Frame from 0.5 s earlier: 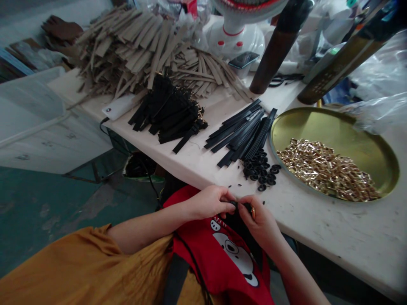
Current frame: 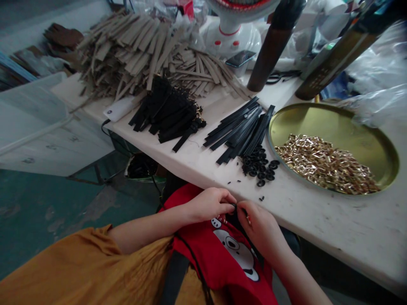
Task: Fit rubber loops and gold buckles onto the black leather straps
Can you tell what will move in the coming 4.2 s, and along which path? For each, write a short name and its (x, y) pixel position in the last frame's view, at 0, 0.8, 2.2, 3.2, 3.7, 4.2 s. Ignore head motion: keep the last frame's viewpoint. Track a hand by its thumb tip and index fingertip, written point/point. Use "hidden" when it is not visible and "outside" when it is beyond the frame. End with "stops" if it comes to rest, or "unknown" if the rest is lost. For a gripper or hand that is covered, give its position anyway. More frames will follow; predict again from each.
black leather strap with gold hardware: (233, 209) (232, 225) (232, 210) (231, 214) (231, 212) (230, 210)
left hand: (235, 211)/(237, 207) (229, 224)/(236, 222) (233, 217)/(228, 225) (228, 222)/(223, 223) (231, 214)/(222, 224) (230, 208)/(223, 218)
right hand: (238, 210)/(236, 213) (238, 223)/(236, 223) (238, 211)/(232, 204) unknown

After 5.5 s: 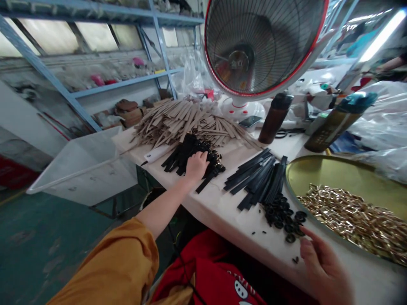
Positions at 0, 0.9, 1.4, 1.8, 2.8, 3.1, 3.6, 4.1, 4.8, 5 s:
black leather strap: hidden (244, 186) (243, 254) (259, 245) (253, 237) (251, 238) (272, 245) (274, 245) (273, 242) (272, 233)
black rubber loop: hidden hidden hidden hidden hidden (303, 231) (308, 237) (287, 245) (285, 244) (287, 233)
left hand: (210, 163)/(209, 156) (235, 193)/(234, 192) (254, 250)/(256, 247) (271, 243)/(280, 237) (263, 233)/(268, 228) (260, 228)/(266, 230) (275, 250)/(283, 254) (277, 246)/(271, 254) (273, 243)/(270, 254) (273, 233)/(272, 244)
right hand: (303, 242)/(301, 229) (309, 244)/(304, 235) (338, 242)/(333, 231) (323, 217)/(323, 215) (311, 233)/(307, 230) (301, 234)/(302, 230) (314, 238)/(316, 243) (289, 246)/(287, 240) (287, 242)/(277, 232) (293, 231)/(293, 233)

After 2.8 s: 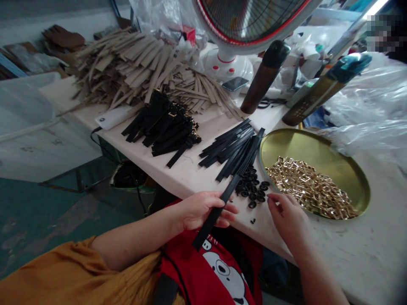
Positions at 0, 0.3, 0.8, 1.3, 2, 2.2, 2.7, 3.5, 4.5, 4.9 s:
black leather strap: (218, 211) (216, 212) (234, 215) (236, 215) (236, 212) (236, 205) (232, 212) (229, 196) (225, 198) (225, 201)
black rubber loop: hidden (262, 198) (266, 206) (247, 213) (246, 212) (249, 203) (243, 211) hidden hidden hidden
gold buckle: hidden hidden hidden hidden hidden hidden hidden (282, 185) (238, 206) (236, 208)
left hand: (227, 207)/(232, 201) (226, 202)/(231, 202) (236, 222)/(242, 222) (238, 217)/(232, 223) (235, 214)/(231, 223) (236, 206)/(235, 215) (234, 216)/(230, 221) (236, 201)/(238, 204) (239, 208)/(234, 206) (233, 210)/(230, 211)
right hand: (268, 200)/(266, 197) (260, 201)/(261, 197) (271, 208)/(271, 211) (249, 215)/(248, 209) (248, 212)/(241, 203) (255, 202)/(254, 203) (245, 213)/(246, 207) (280, 191)/(279, 186) (239, 209)/(236, 207) (234, 211)/(236, 201)

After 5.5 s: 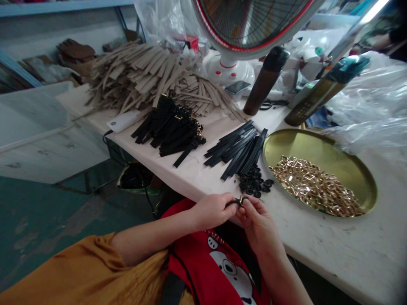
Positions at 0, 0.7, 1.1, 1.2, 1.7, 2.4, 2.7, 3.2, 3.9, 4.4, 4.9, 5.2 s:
black leather strap: (231, 203) (230, 207) (234, 211) (234, 210) (233, 210) (234, 208) (236, 208) (240, 200) (230, 203) (218, 216) (219, 211) (218, 208)
gold buckle: (242, 201) (235, 204) (238, 213) (237, 211) (240, 209) (237, 211) (238, 206) hidden hidden (233, 201) (235, 196) (234, 197)
left hand: (237, 206)/(233, 210) (236, 212)/(234, 217) (237, 215)/(235, 219) (237, 215)/(236, 219) (241, 214)/(237, 218) (236, 210)/(234, 217) (243, 213)/(235, 218) (247, 204)/(245, 206) (240, 205)/(237, 210) (231, 200)/(237, 202) (234, 195)/(236, 198) (234, 196)/(236, 199)
right hand: (244, 201)/(245, 198) (241, 207)/(240, 210) (245, 212)/(245, 216) (242, 212)/(243, 214) (245, 207)/(243, 210) (243, 209)/(242, 209) (242, 209)/(242, 209) (283, 199)/(279, 198) (305, 191)/(306, 194) (304, 193)/(308, 198) (287, 185)/(287, 185) (270, 183)/(269, 182)

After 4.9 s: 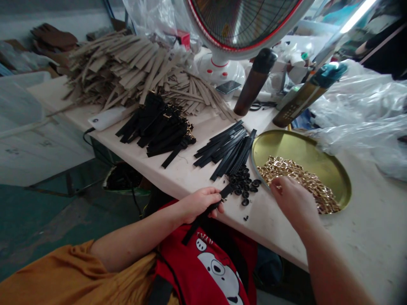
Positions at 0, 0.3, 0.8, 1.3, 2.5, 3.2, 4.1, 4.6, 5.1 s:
black leather strap: (207, 213) (206, 211) (224, 199) (220, 201) (214, 192) (210, 188) (217, 193) (221, 206) (222, 213)
gold buckle: (223, 198) (222, 199) hidden hidden hidden hidden hidden hidden (223, 212)
black rubber loop: hidden hidden hidden hidden hidden hidden (229, 191) (228, 205) (232, 212)
pile of black rubber loops: (243, 182) (243, 182) (243, 182) (243, 182) (241, 188) (253, 193) (259, 196) stops
left hand: (222, 197)/(224, 200) (222, 199)/(224, 201) (228, 198)/(228, 204) (225, 201)/(225, 207) (217, 193)/(216, 198) (212, 188)/(211, 195) (218, 194)/(219, 199) (219, 208)/(220, 215) (225, 220)/(230, 213)
right hand: (273, 185)/(273, 185) (257, 183)/(256, 183) (260, 187)/(255, 181) (250, 181)/(250, 181) (243, 201)/(249, 184) (244, 213)/(249, 193) (231, 190)/(233, 193) (229, 205)/(227, 200) (233, 213)/(232, 208)

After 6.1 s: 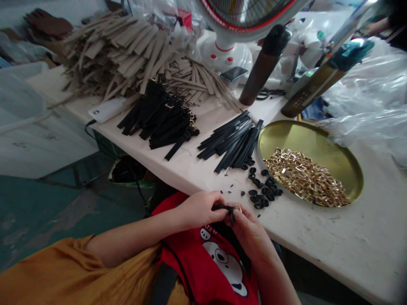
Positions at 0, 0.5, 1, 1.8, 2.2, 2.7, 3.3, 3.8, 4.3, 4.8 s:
black leather strap: (223, 208) (223, 212) (221, 224) (221, 229) (218, 230) (216, 240) (222, 230) (219, 224) (224, 224) (225, 228)
gold metal clasp: (239, 208) (242, 212) (241, 226) (240, 234) (240, 232) (237, 244) (240, 235) (238, 229) (244, 233) (244, 233)
left hand: (228, 213)/(226, 210) (225, 224)/(226, 216) (221, 227)/(222, 223) (222, 234)/(225, 227) (218, 231)/(213, 239) (212, 240)/(208, 251) (220, 236)/(216, 240) (223, 235)/(217, 234) (225, 233)/(218, 236) (223, 236)/(220, 240)
right hand: (234, 212)/(230, 212) (230, 211)/(233, 206) (225, 219)/(228, 220) (225, 229)/(224, 231) (225, 227)/(225, 228) (221, 237)/(219, 234) (229, 226)/(225, 223) (228, 222)/(224, 219) (232, 223)/(228, 217) (232, 223)/(227, 218)

